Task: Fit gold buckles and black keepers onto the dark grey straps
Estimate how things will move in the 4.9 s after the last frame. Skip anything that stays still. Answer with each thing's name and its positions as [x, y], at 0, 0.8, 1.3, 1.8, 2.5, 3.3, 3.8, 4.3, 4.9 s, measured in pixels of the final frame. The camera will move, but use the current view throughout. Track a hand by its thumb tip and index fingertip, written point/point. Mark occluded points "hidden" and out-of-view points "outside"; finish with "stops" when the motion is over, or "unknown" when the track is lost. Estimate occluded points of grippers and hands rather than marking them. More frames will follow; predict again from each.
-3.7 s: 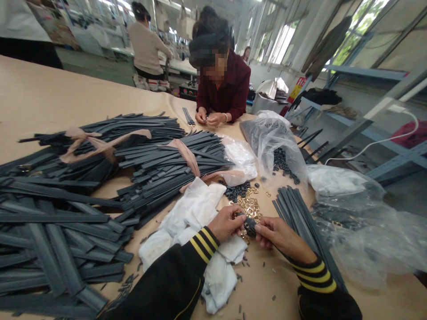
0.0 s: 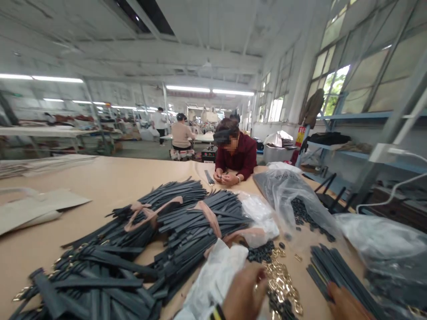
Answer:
dark grey strap: [320, 284] [320, 284] [318, 281] outside [286, 295] [294, 292] [295, 286] [289, 286] [289, 268]
gold buckle: [257, 285] hidden hidden [273, 276] [262, 275] [269, 275] [266, 268] [261, 270] [259, 265]
left hand: [261, 281]/[263, 274] [276, 294]/[275, 296] [275, 286]/[277, 292] [273, 274]/[274, 278] [265, 265]/[263, 273] [266, 272]/[266, 269] [263, 262]/[260, 266] [263, 263]/[260, 273] [262, 263]/[259, 262]

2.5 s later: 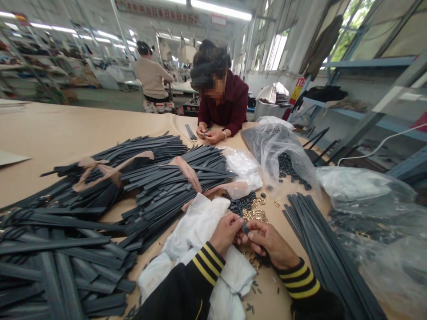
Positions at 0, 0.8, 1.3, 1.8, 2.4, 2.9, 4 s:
dark grey strap: [266, 252] [275, 249] [277, 244] [270, 244] [272, 225] [273, 220] [262, 232]
gold buckle: [242, 226] [248, 226] [245, 221] [240, 221] [239, 218] [232, 212] [248, 224]
left hand: [245, 218]/[242, 223] [245, 223]/[245, 221] [243, 216]/[240, 218] [243, 216]/[239, 223] [242, 216]/[239, 215] [236, 213]/[235, 210] [251, 224]/[248, 221]
right hand: [248, 233]/[246, 231] [256, 227]/[254, 227] [259, 227]/[257, 227] [259, 233]/[252, 235] [274, 228]/[265, 218] [291, 229]/[284, 220] [272, 235]/[266, 237]

